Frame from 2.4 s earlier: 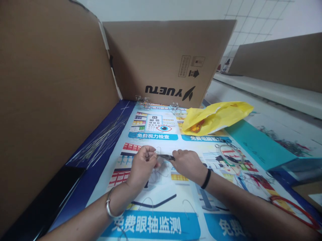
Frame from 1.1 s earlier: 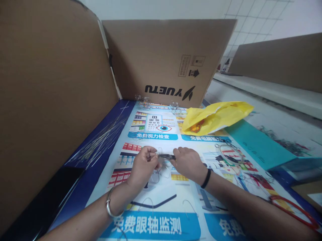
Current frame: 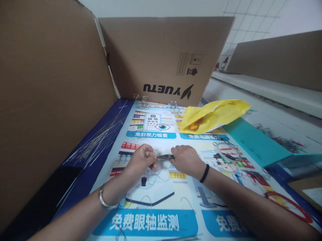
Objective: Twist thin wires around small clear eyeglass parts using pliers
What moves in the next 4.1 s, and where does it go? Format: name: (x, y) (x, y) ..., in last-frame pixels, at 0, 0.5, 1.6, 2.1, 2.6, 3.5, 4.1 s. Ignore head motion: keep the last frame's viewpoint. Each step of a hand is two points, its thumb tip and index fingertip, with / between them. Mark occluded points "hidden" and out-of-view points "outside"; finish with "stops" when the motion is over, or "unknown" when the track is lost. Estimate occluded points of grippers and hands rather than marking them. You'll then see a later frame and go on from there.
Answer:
small metal pliers: (169, 157) (169, 155) (169, 174) (155, 192) (150, 198) (169, 156) (172, 157)
thin looped wire frame: (157, 167) (158, 167) (151, 167) (147, 172) (147, 173) (155, 171) (155, 171)
left hand: (160, 155)/(153, 152) (161, 156)/(158, 154) (151, 150)/(152, 149) (152, 153)/(155, 153) (152, 154)/(155, 154) (147, 147)/(151, 144) (168, 164)/(168, 163)
right hand: (170, 160)/(174, 155) (169, 157)/(175, 154) (169, 177)/(175, 168) (163, 183)/(166, 184) (161, 183)/(163, 188) (172, 149)/(178, 151) (175, 148)/(181, 150)

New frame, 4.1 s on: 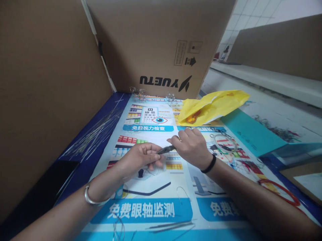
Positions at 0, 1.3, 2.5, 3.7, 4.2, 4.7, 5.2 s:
left hand: (163, 155)/(164, 155) (154, 145)/(152, 146) (143, 142)/(140, 142) (148, 148)/(146, 150) (151, 147)/(147, 150) stops
right hand: (171, 140)/(177, 142) (170, 148)/(170, 146) (169, 149)/(171, 149) (171, 151)/(172, 148) (170, 147)/(172, 147) (171, 149)/(172, 147) (172, 151)/(172, 148)

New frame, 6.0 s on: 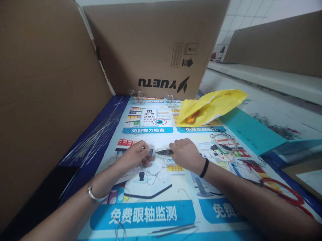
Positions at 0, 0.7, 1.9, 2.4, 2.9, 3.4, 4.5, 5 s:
left hand: (153, 148)/(148, 152) (155, 149)/(150, 153) (158, 154)/(154, 157) (157, 155)/(154, 160) (157, 154)/(153, 159) stops
right hand: (173, 154)/(173, 150) (172, 153)/(173, 150) (173, 152)/(173, 150) (171, 151)/(173, 149) (171, 152)/(173, 149) (170, 152)/(172, 150) (174, 145)/(176, 146) (174, 146)/(176, 147)

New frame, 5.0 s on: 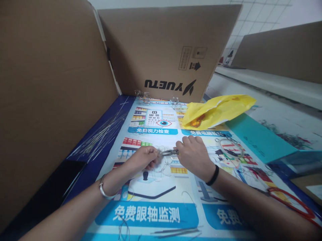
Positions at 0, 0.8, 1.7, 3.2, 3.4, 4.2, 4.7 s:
thin looped wire frame: (158, 166) (158, 168) (158, 173) (158, 175) (158, 175) (158, 175) (159, 177)
left hand: (159, 155)/(158, 159) (160, 156)/(158, 161) (160, 162)/(159, 166) (162, 161)/(159, 166) (161, 164)/(159, 167) (160, 163)/(157, 166) (159, 166)/(159, 169)
right hand: (179, 148)/(180, 149) (177, 147)/(180, 149) (172, 149)/(179, 149) (174, 152)/(179, 152) (173, 151)/(179, 152) (177, 154)/(180, 151) (175, 152)/(180, 151)

